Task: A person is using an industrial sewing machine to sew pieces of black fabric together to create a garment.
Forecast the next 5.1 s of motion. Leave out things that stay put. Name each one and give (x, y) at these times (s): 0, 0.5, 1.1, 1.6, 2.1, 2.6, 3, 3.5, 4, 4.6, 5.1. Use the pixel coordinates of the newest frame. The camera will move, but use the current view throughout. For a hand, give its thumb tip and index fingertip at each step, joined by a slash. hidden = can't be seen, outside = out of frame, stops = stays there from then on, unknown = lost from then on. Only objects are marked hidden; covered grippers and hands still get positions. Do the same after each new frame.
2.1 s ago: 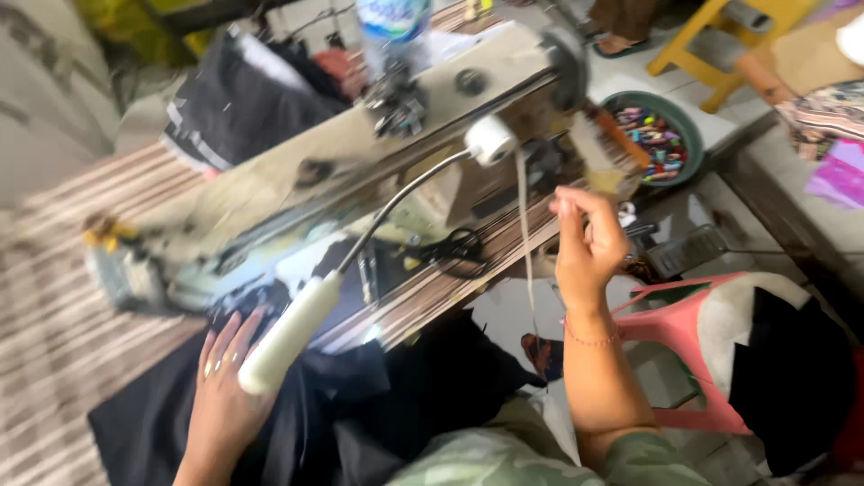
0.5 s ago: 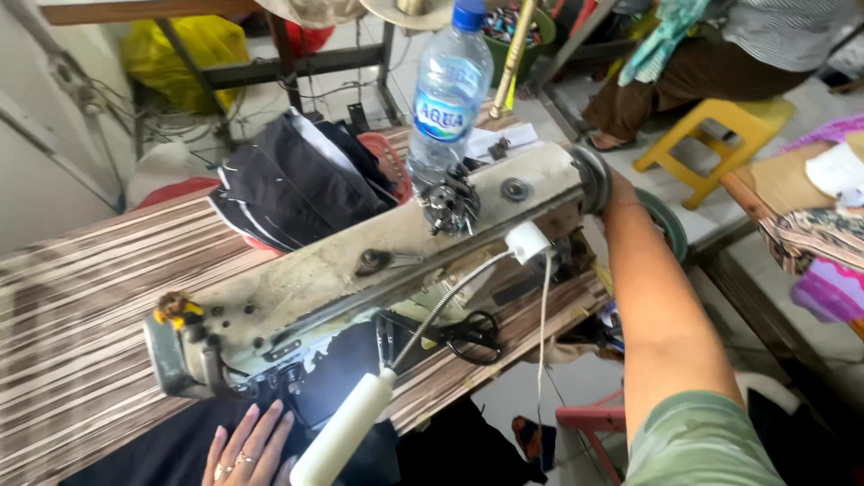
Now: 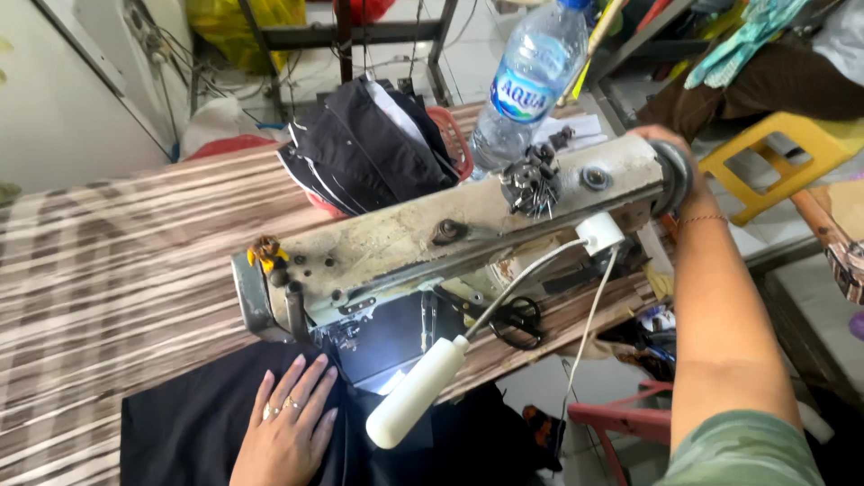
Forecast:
black fabric garment: (270, 425) (284, 457) (283, 479) (291, 472) (288, 468) (279, 462) (278, 465) (274, 466) (268, 469) stops
round red container: hidden (720, 318) (555, 294) (456, 280) stops
left hand: (331, 414)/(334, 372) (332, 419)/(333, 379) (332, 422)/(334, 383) (333, 423)/(333, 381) (332, 426)/(334, 384) (331, 430)/(340, 395) (331, 432)/(341, 397) (333, 429)/(337, 390) (338, 441)/(342, 402) (336, 442)/(342, 412) (344, 455)/(343, 397)
right hand: (642, 142)/(641, 121) (730, 343)/(739, 307) (458, 268)/(463, 274) (424, 333)/(428, 315) (359, 405)/(368, 393) (382, 425)/(391, 419) (365, 389)/(366, 377) (358, 400)/(360, 381) (355, 406)/(346, 398) (357, 406)/(346, 401) (358, 416)/(354, 416)

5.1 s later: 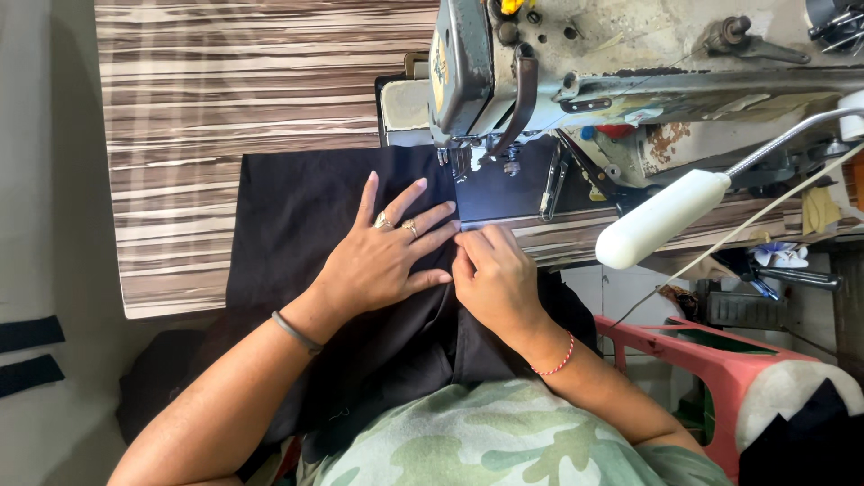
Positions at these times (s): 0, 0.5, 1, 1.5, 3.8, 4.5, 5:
black fabric garment: (371, 270) (371, 262) (359, 249) (348, 239) (355, 239) (345, 200) (339, 178)
left hand: (449, 278)/(455, 225) (447, 268)/(449, 221) (447, 252)/(444, 210) (441, 220)/(443, 180) (336, 262)/(277, 195) unknown
right hand: (463, 248)/(461, 247) (478, 190)/(453, 181) (480, 197)/(456, 198) (480, 183)/(451, 173) outside outside (538, 258)/(542, 241)

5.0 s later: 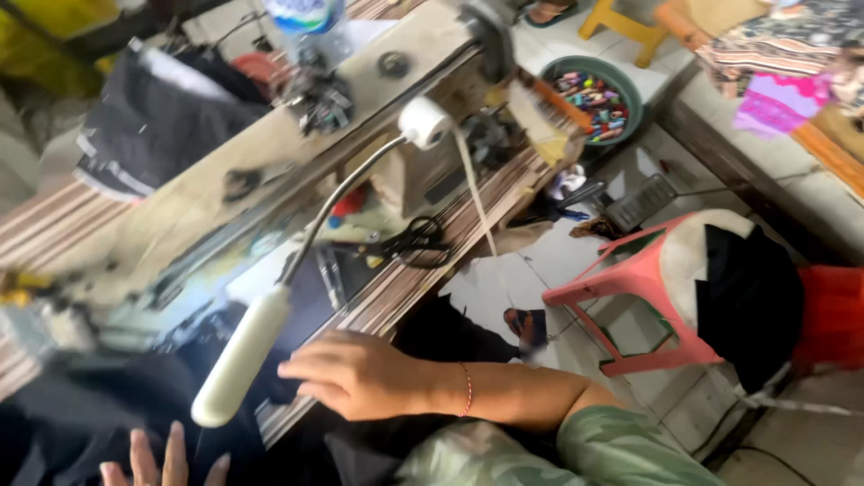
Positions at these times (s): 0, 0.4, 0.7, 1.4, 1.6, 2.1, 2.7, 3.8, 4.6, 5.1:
black fabric garment: (149, 412) (121, 458) (85, 483) (89, 467) (93, 459) (92, 462) (83, 469) (89, 460) (123, 419) (173, 397)
left hand: (222, 452)/(177, 426) (204, 464)/(139, 432) (131, 480)/(70, 457) (230, 372)/(222, 356) (236, 376)/(236, 347) (257, 378)/(242, 389) (247, 374)/(248, 349) (247, 378)/(258, 354) (290, 382)/(286, 348) unknown
right hand: (298, 383)/(285, 372) (310, 365)/(307, 373) (256, 404)/(279, 385) (294, 360)/(295, 342) (296, 357)/(289, 343) (302, 352)/(293, 338) (281, 354)/(281, 352) (287, 358)/(262, 346) (328, 363)/(335, 370) (516, 143)/(512, 119)

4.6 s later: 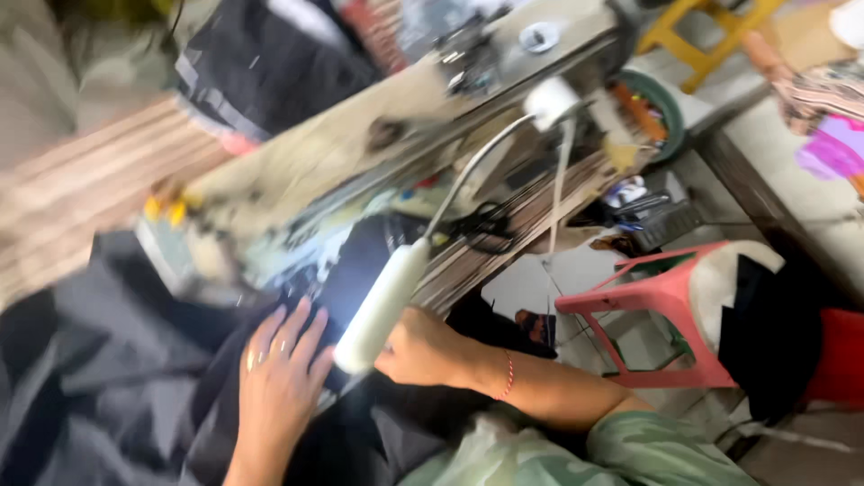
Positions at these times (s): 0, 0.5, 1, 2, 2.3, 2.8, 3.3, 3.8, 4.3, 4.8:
black fabric garment: (155, 378) (204, 360) (244, 345) (97, 419) (86, 431) (80, 425) (83, 345) (109, 344) (131, 326) (115, 383)
right hand: (372, 337)/(380, 344) (575, 137)/(580, 112) (530, 153)/(521, 144) (510, 182)/(509, 156) (508, 182)/(511, 156) (508, 182)/(510, 156) (403, 280)/(407, 281) (305, 327)/(321, 316) (331, 296)/(335, 289) (344, 289)/(337, 283)

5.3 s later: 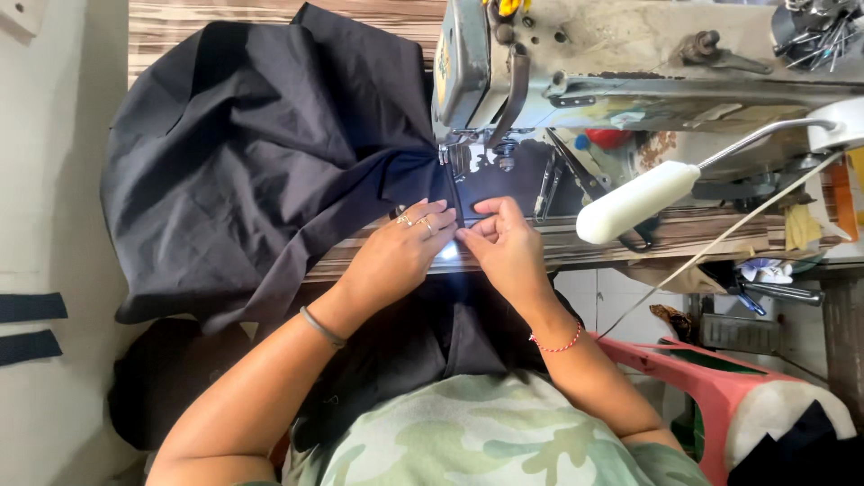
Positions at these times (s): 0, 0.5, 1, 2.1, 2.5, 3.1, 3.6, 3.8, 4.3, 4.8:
black fabric garment: (283, 175) (270, 170) (271, 171) (270, 172) (270, 173) (265, 175) (267, 176) (262, 176) (266, 189) (260, 187)
left hand: (439, 241)/(450, 230) (451, 254)/(454, 232) (450, 256)/(453, 234) (443, 255)/(448, 238) (445, 256)/(452, 237) (443, 256)/(451, 237) (447, 259)/(453, 236) (446, 263)/(450, 239) (437, 260)/(441, 238) (433, 256)/(440, 231)
right hand: (463, 234)/(477, 214) (465, 234)/(462, 219) (460, 235)/(457, 223) (451, 217)/(458, 196) (455, 210)/(458, 197) (457, 216)/(453, 206) (462, 219)/(458, 213) (465, 187)/(445, 176) stops

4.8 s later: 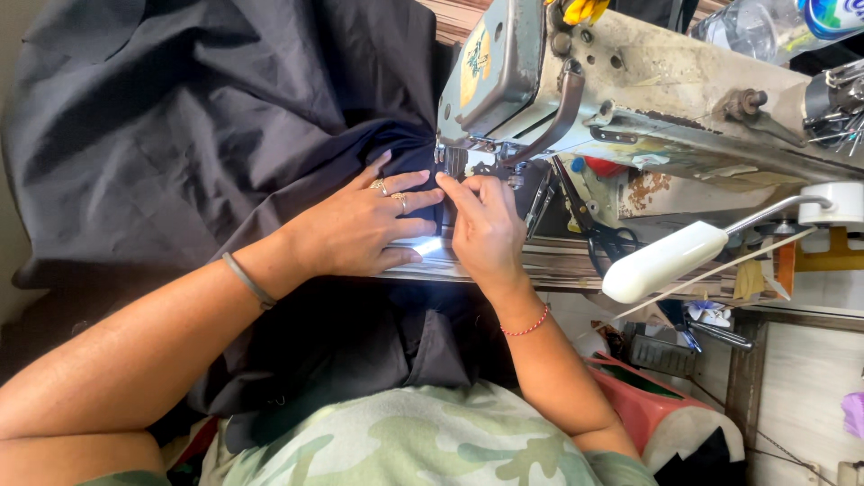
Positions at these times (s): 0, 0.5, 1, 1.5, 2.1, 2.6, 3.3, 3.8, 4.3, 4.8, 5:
black fabric garment: (229, 149) (233, 150) (231, 146) (230, 149) (230, 149) (230, 149) (236, 136) (225, 129) (219, 128) (213, 116) (216, 110)
left hand: (415, 259)/(427, 233) (418, 240)/(431, 217) (420, 237)/(426, 207) (425, 244)/(430, 215) (419, 233)/(425, 216) (427, 242)/(434, 218) (423, 232)/(433, 206) (422, 191)/(432, 175) (422, 184)/(431, 172) (436, 185)/(444, 113) (438, 187)/(442, 114)
right hand: (465, 195)/(441, 180) (463, 194)/(448, 178) (443, 219)/(451, 204) (444, 217)/(444, 212) (444, 221)/(439, 216) (466, 232)/(455, 229) (468, 187)/(443, 172) (469, 187)/(445, 170) (470, 187)/(447, 167) (498, 188)/(484, 172) (523, 195)/(524, 177)

